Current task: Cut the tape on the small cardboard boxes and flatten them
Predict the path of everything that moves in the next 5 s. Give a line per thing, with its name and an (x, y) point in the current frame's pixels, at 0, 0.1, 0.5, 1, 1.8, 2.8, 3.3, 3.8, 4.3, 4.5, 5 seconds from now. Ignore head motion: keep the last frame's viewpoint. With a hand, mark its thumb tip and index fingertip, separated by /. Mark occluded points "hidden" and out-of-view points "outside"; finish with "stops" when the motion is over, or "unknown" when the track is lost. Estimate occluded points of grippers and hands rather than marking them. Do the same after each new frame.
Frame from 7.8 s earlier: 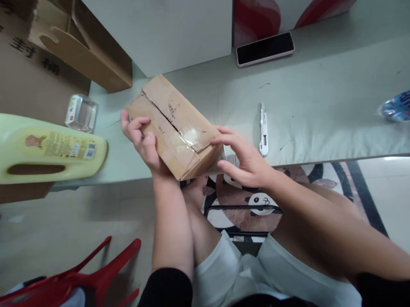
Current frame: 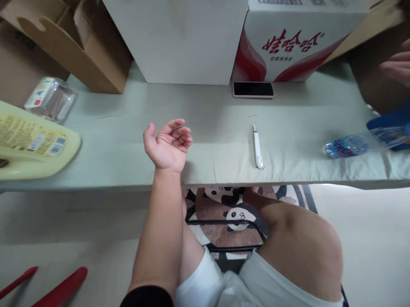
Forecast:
small brown cardboard box: (74, 49) (74, 49) (74, 49) outside (223, 148) (273, 151) (278, 169) (294, 188) (282, 181) (296, 171) (313, 168)
left hand: (147, 118)/(180, 123) (149, 117)/(181, 122) (131, 129)/(159, 131) (99, 149)/(105, 151) (71, 151)/(98, 132) (186, 139)/(179, 124) (188, 143)/(191, 143) (194, 152)/(199, 149) (184, 156)/(187, 153) (159, 158)/(163, 150) (228, 181)/(226, 185)

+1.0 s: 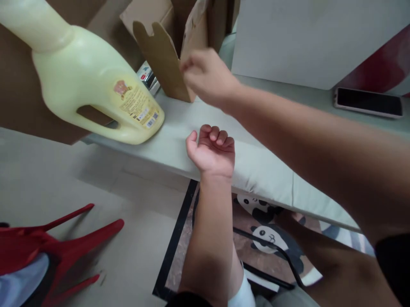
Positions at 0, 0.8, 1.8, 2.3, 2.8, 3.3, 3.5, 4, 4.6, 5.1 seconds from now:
small brown cardboard box: (170, 51) (329, 164) outside outside outside outside hidden hidden outside hidden
left hand: (195, 130)/(206, 134) (192, 127)/(219, 113) (330, 147)/(319, 124) (334, 154)/(312, 151) (323, 165)/(321, 161) (315, 168)/(307, 163) (273, 159)/(271, 149) (319, 206)/(305, 206) (400, 198)/(400, 187) (394, 201)/outside
right hand: (189, 77)/(179, 78) outside outside outside outside outside/(397, 180) outside/(366, 200) outside outside (386, 193)/(372, 176)

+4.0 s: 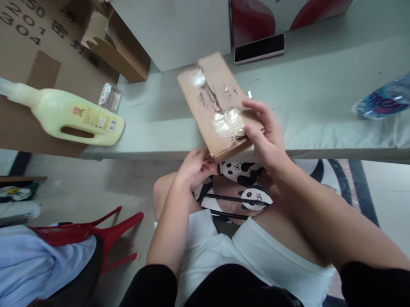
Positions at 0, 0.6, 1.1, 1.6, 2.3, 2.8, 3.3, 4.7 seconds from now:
small brown cardboard box: (218, 107) (218, 115) (219, 115) (221, 118) (220, 118) (222, 114) (222, 114) (220, 111)
white utility knife: (252, 103) (252, 103) (257, 113) (301, 116) (263, 151) (272, 154) (280, 152) (269, 121)
left hand: (211, 147)/(214, 152) (204, 121)/(221, 114) (203, 124)/(220, 117) (210, 128)/(225, 118) (209, 129)/(224, 120) (208, 131)/(224, 121) (210, 128)/(223, 121) unknown
right hand: (242, 131)/(235, 110) (260, 109)/(247, 108) (259, 123)/(255, 113) (292, 120)/(297, 119) (258, 149)/(257, 155) (257, 159)/(258, 165) (271, 151)/(264, 162) (272, 116)/(254, 123)

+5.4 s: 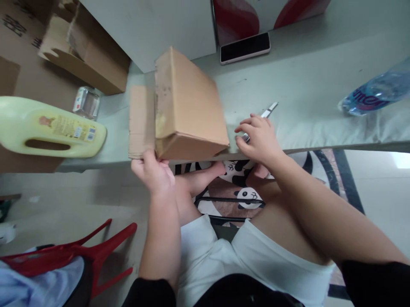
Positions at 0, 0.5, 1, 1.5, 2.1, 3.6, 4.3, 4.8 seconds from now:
small brown cardboard box: (183, 109) (186, 119) (201, 114) (207, 121) (179, 137) hidden outside outside
white utility knife: (261, 119) (252, 130) stops
left hand: (155, 148)/(150, 152) (151, 146)/(155, 146) (156, 147)/(164, 150) (164, 151)/(168, 147) (128, 149)/(148, 148) (161, 96)/(162, 107) (151, 84)/(161, 90) (158, 97)/(157, 96)
right hand: (238, 137)/(234, 134) (231, 142)/(222, 128) (224, 148)/(229, 130) (255, 119)/(254, 136) (248, 117)/(247, 110) outside unknown

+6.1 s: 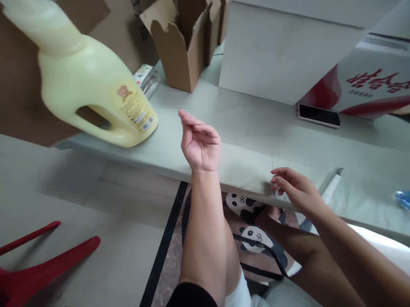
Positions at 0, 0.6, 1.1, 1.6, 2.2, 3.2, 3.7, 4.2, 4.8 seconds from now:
small brown cardboard box: (179, 44) (179, 44) (204, 69) (294, 155) (289, 163) (295, 166) (285, 163) (299, 107) (316, 147)
left hand: (185, 122)/(182, 107) (176, 118)/(169, 114) (161, 122)/(157, 119) (204, 112)/(235, 113) (288, 119)/(277, 122) (286, 138)/(303, 133) (271, 133)/(288, 131) unknown
right hand: (272, 176)/(271, 174) (188, 64)/(175, 55) (204, 80)/(202, 83) (335, 183)/(354, 182) (358, 180)/(355, 166) (383, 189)/(374, 179) (385, 180)/(359, 165) (353, 188)/(346, 156) (386, 185)/(372, 170)

